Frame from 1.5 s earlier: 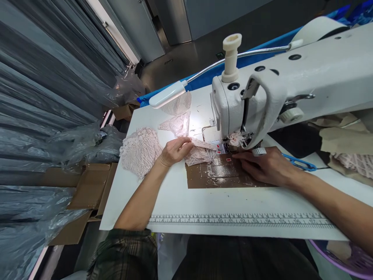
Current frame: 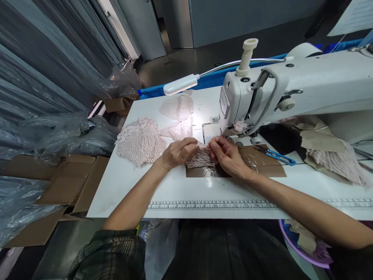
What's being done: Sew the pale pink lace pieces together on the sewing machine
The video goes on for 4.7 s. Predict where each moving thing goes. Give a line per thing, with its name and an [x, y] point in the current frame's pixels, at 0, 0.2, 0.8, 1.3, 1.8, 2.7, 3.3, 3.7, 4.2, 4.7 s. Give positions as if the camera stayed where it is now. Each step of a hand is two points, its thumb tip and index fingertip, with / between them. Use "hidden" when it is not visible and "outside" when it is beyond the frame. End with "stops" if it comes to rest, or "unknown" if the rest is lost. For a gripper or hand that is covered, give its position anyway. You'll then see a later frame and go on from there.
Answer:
left hand: [197, 149]/[196, 149] [197, 151]/[196, 150] [198, 151]/[199, 151] [197, 151]/[200, 151] [198, 153]/[200, 155] [196, 152]/[198, 154] [199, 156]/[201, 157] [202, 157]/[204, 157] [200, 155]/[203, 156] [202, 159]/[203, 159]
right hand: [211, 143]/[211, 149] [211, 144]/[209, 148] [207, 148]/[210, 151] [217, 145]/[217, 155] [207, 154]/[204, 152] [210, 150]/[212, 157] [207, 153]/[205, 153] [208, 153]/[208, 155] [208, 154]/[205, 153] [207, 155]/[206, 157]

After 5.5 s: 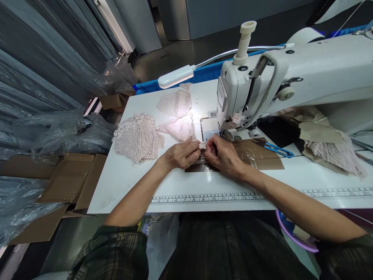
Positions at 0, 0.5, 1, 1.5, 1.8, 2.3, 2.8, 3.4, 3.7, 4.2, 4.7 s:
blue thread snips: [274, 149] [274, 149] [274, 149] [274, 149] [274, 149] [274, 149] [274, 149] [274, 149] [274, 149] [272, 148] [234, 155]
left hand: [198, 155]/[200, 155] [195, 152]/[201, 151] [194, 152]/[200, 152] [202, 148]/[204, 143] [208, 147]/[203, 153] [204, 147]/[200, 148] [199, 150]/[198, 151] [208, 152]/[210, 151] [200, 144]/[198, 145] [202, 147]/[196, 151] [202, 146]/[197, 150]
right hand: [208, 151]/[209, 150] [208, 145]/[211, 147] [207, 148]/[205, 148] [211, 146]/[210, 149] [212, 146]/[211, 147] [211, 158]/[207, 154] [209, 151]/[208, 151] [211, 153]/[211, 153] [213, 154]/[211, 155] [270, 155]/[266, 147] [234, 157]/[233, 161]

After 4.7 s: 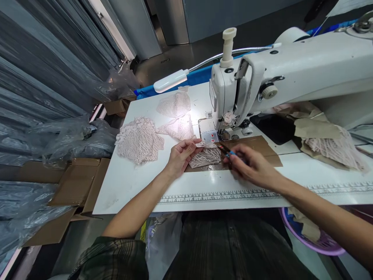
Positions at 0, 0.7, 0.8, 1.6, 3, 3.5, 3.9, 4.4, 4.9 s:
pale pink lace piece: [205, 156] [197, 157] [197, 157] [200, 156] [202, 155] [201, 155] [199, 154] [202, 153] [205, 149]
blue thread snips: [231, 154] [206, 149] [206, 149] [259, 156] stops
left hand: [198, 146]/[194, 150] [197, 144]/[196, 148] [197, 144]/[195, 149] [198, 143]/[191, 134] [204, 144]/[195, 135] stops
right hand: [230, 155]/[230, 160] [205, 142]/[211, 162] [205, 143]/[210, 161] [213, 150]/[212, 146] [208, 145]/[207, 147] [210, 147]/[211, 147] [209, 155]/[210, 155] [208, 145]/[206, 144] [203, 164]/[208, 167]

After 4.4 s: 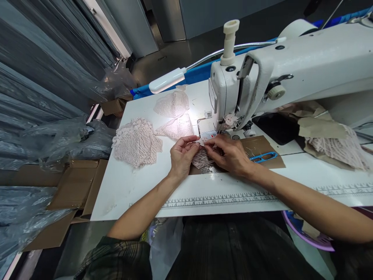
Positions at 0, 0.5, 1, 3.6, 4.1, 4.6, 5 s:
pale pink lace piece: [202, 156] [205, 152] [205, 151] [193, 124] stops
pale pink lace piece: hidden hidden hidden [132, 147] [128, 147] [203, 181] [206, 187]
left hand: [201, 145]/[196, 140] [199, 144]/[195, 140] [200, 143]/[193, 138] [138, 157]/[137, 152] [131, 143]/[135, 148] [209, 162]/[206, 159] [225, 166]/[221, 167]
right hand: [208, 148]/[206, 147] [203, 168]/[208, 170] [203, 174]/[210, 176] unknown

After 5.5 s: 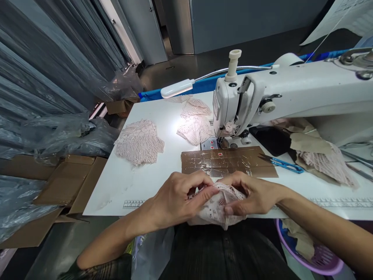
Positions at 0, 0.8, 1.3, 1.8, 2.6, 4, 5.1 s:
pale pink lace piece: [216, 207] [203, 173] [205, 173] [205, 178] [203, 175] [197, 161] [198, 159]
left hand: [217, 193]/[214, 197] [207, 153]/[209, 150] [209, 154]/[208, 153] [212, 172]/[214, 157] [208, 153]/[210, 151] [213, 176]/[212, 175] [216, 179]/[217, 171]
right hand: [230, 218]/[222, 212] [228, 153]/[226, 152] [231, 157]/[227, 158] [234, 149]/[240, 155] [217, 162]/[219, 167] [227, 158]/[215, 152] [229, 167]/[215, 164]

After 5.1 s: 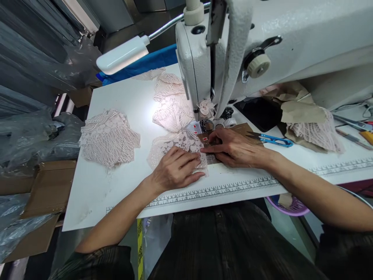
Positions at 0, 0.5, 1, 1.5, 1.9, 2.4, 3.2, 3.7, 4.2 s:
left hand: [201, 171]/[201, 163] [191, 150]/[193, 136] [197, 155]/[194, 144] [198, 155]/[197, 142] [197, 155]/[197, 142] [201, 147]/[203, 135] stops

